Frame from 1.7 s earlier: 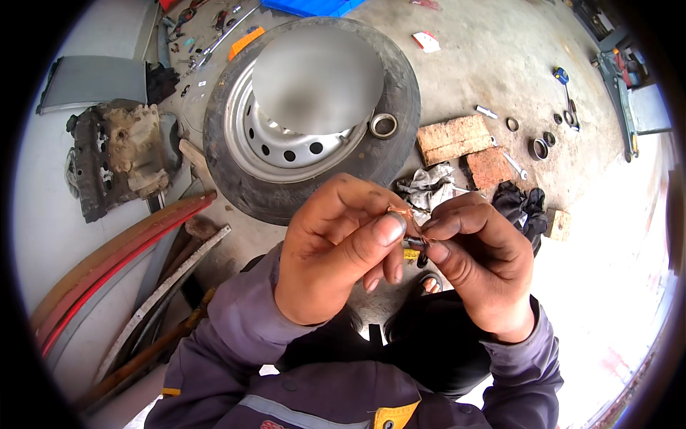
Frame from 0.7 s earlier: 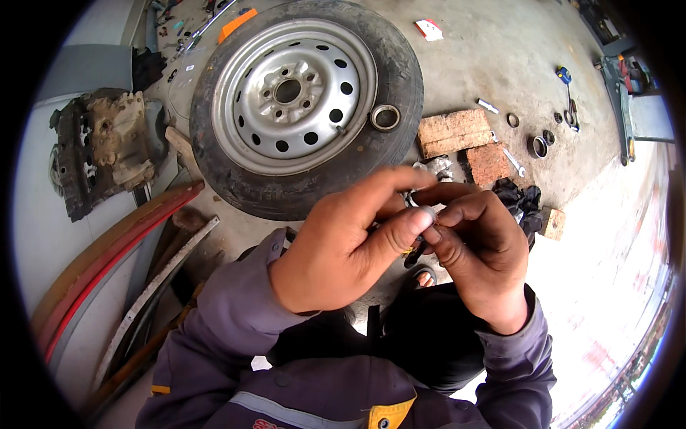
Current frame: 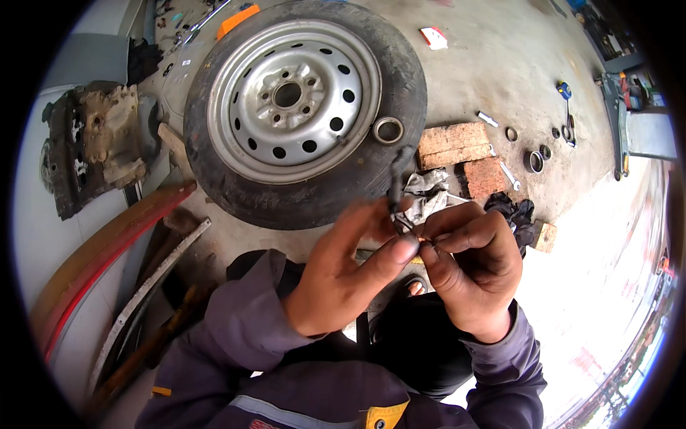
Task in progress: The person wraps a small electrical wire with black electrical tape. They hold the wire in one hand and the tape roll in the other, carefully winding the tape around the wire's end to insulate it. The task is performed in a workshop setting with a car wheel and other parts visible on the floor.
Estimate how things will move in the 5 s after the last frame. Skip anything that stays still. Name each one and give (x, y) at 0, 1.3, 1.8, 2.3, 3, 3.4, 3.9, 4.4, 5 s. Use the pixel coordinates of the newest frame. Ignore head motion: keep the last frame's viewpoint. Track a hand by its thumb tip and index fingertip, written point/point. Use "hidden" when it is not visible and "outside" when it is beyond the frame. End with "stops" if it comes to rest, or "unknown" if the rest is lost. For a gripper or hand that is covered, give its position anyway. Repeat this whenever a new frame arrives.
black cable with corrugated sleeve: (401, 218) (414, 214) (411, 223) (403, 217) (403, 217) (411, 223) (428, 241) (405, 217) (399, 217)
left hand: (403, 242)/(410, 235) (418, 239)/(424, 226) (414, 247)/(411, 238) (405, 236)/(406, 228) (403, 245)/(406, 233) (408, 251)/(416, 239) (411, 266)/(420, 248) (405, 236)/(403, 227) (401, 244)/(395, 232)
right hand: (429, 251)/(451, 242) (450, 225)/(437, 229) (437, 234)/(435, 226) (431, 251)/(432, 229) (441, 245)/(447, 215) (424, 267)/(436, 245) (435, 257)/(425, 265) (428, 257)/(431, 234) (435, 250)/(426, 240)

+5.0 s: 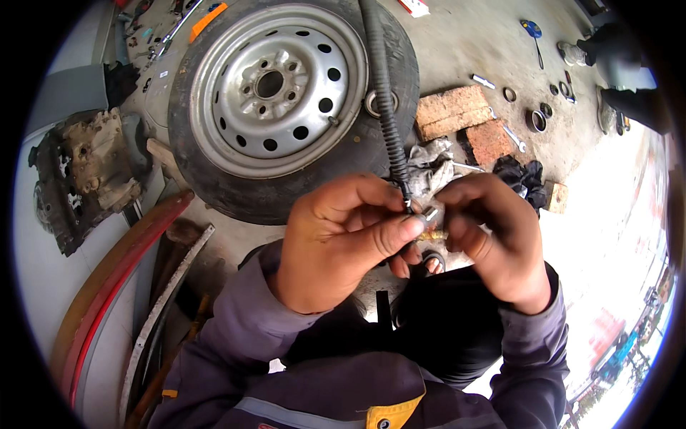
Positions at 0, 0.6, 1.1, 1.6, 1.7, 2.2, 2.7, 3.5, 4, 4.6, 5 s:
black cable with corrugated sleeve: (406, 197) (442, 225) (438, 215) (428, 207) (434, 214) (436, 209) (421, 206) (440, 214) (443, 214) (437, 210) (420, 200)
left hand: (412, 228)/(404, 215) (423, 244)/(423, 226) (421, 243)/(425, 214) (418, 241)/(418, 215) (416, 240)/(418, 217) (420, 243)/(421, 218) (415, 239)/(414, 212) (416, 238)/(418, 216) (418, 244)/(420, 215) (413, 235)/(416, 210) (413, 230)/(413, 204)
right hand: (451, 229)/(440, 218) (449, 218)/(436, 249) (441, 251)/(443, 236) (444, 240)/(446, 229) (447, 238)/(435, 240) (439, 235)/(446, 233) (437, 240)/(444, 217) (451, 215)/(434, 246) (444, 222)/(438, 240) (435, 221)/(430, 236) (436, 237)/(440, 200)

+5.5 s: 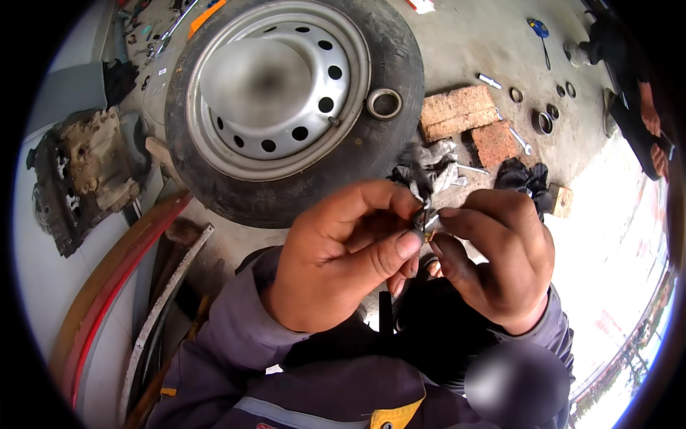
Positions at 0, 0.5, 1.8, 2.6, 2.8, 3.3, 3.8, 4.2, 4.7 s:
black cable with corrugated sleeve: (424, 210) (445, 231) (428, 215) (423, 232) (405, 190) (387, 178) (366, 184) (371, 160) (368, 160)
left hand: (412, 247)/(413, 211) (413, 256)/(420, 230) (412, 245)/(421, 205) (423, 253)/(413, 246) (391, 213)/(401, 215) (370, 192)/(376, 176) (343, 163)/(368, 184) (358, 182)/(361, 170) (359, 180)/(360, 167)
right hand: (443, 241)/(452, 212) (445, 242)/(426, 260) (454, 224)/(445, 215) (440, 243)/(449, 218) (432, 200)/(443, 179) (381, 203)/(391, 194) (388, 181)/(381, 189) (388, 174)/(376, 176) (381, 168)/(373, 175)

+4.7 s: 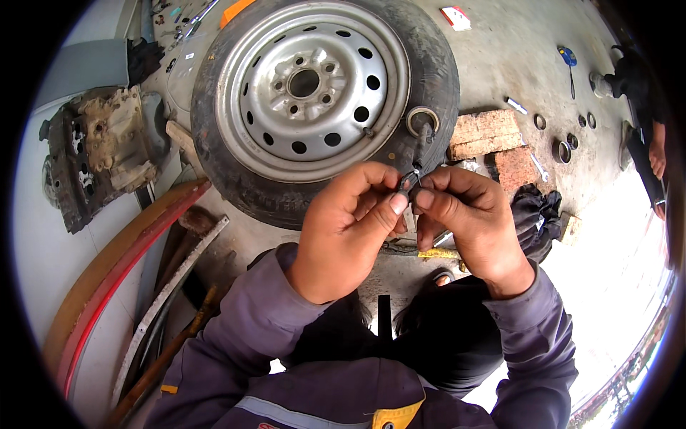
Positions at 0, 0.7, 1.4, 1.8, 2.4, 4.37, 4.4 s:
black cable with corrugated sleeve: (412, 182) (408, 192) (414, 194) (403, 196) (356, 151) (324, 145) (320, 147)
roll of black electrical tape: (422, 121) (422, 121) (422, 121) (422, 121) (422, 121) (422, 137) (421, 140)
left hand: (403, 201)/(403, 188) (405, 209)/(398, 193) (408, 217)/(403, 199) (405, 218)/(399, 198) (352, 164)/(342, 156) (324, 162)/(324, 139) (320, 165)/(319, 138)
right hand: (424, 193)/(413, 197) (432, 208)/(433, 191) (432, 216)/(436, 195) (418, 205)/(423, 209) (503, 327)/(494, 328) (422, 166)/(428, 149) (421, 170)/(427, 153)

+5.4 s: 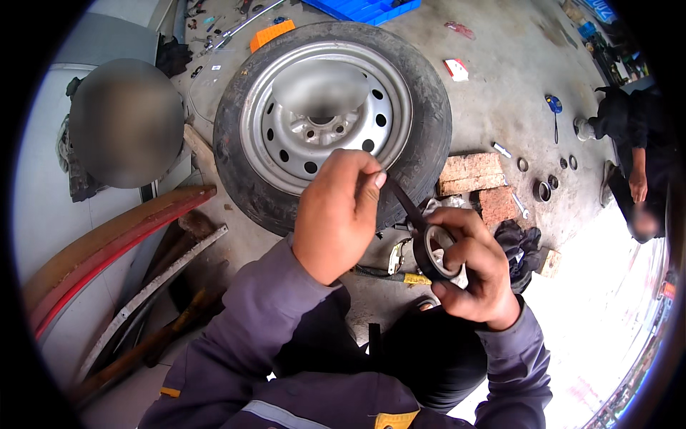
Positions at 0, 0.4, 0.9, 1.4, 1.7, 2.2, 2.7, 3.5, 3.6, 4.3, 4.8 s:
black cable with corrugated sleeve: (364, 269) (371, 184) (341, 212) (341, 212) (341, 212) (341, 212) (341, 212) (341, 212) (341, 212) (410, 216) (426, 175)
roll of black electrical tape: (439, 252) (459, 240) (478, 237) (511, 225) (484, 228) (468, 152) (436, 113) stops
short strip of black tape: (404, 199) (420, 226) (427, 231) hidden hidden hidden (453, 107) (456, 178) (447, 181) (404, 239) (445, 180)
left hand: (380, 179)/(374, 175) (389, 228)/(385, 219) (393, 232)/(403, 180) (480, 255)/(492, 218) (461, 266)/(459, 252) (452, 256)/(450, 260) (365, 168)/(381, 163) (334, 162)/(337, 161) (356, 189)/(345, 190) (401, 110)/(397, 121) (410, 181)/(413, 169)
right hand: (430, 279)/(455, 262) (453, 252)/(454, 220) (468, 239)/(471, 220) (503, 255)/(501, 227) (485, 258)/(485, 237) (464, 159)/(474, 154) (436, 114)/(447, 95) (467, 188)/(459, 187) (460, 187)/(452, 189) (421, 236)/(411, 233) (457, 186)/(441, 174)

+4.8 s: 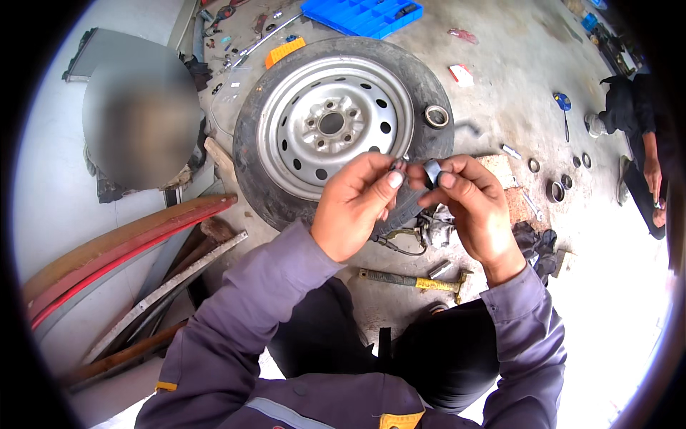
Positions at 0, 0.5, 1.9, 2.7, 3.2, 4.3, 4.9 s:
black cable with corrugated sleeve: (404, 163) (417, 174) (422, 179) (428, 172) (427, 185) (414, 178) (419, 178)
short strip of black tape: (432, 172) (413, 186) (425, 188) (429, 185) (426, 195) stops
left hand: (397, 173)/(403, 163) (400, 177)/(418, 164) (417, 184)/(423, 177) (414, 201)/(425, 191) (407, 199)/(425, 180) (414, 195)/(411, 182) (412, 188)/(430, 180)
right hand: (444, 176)/(429, 167) (424, 190)/(415, 180) (438, 194)/(428, 192) (439, 195)/(432, 180) (438, 203)/(432, 187) (435, 191)/(427, 186) (439, 195)/(428, 182)

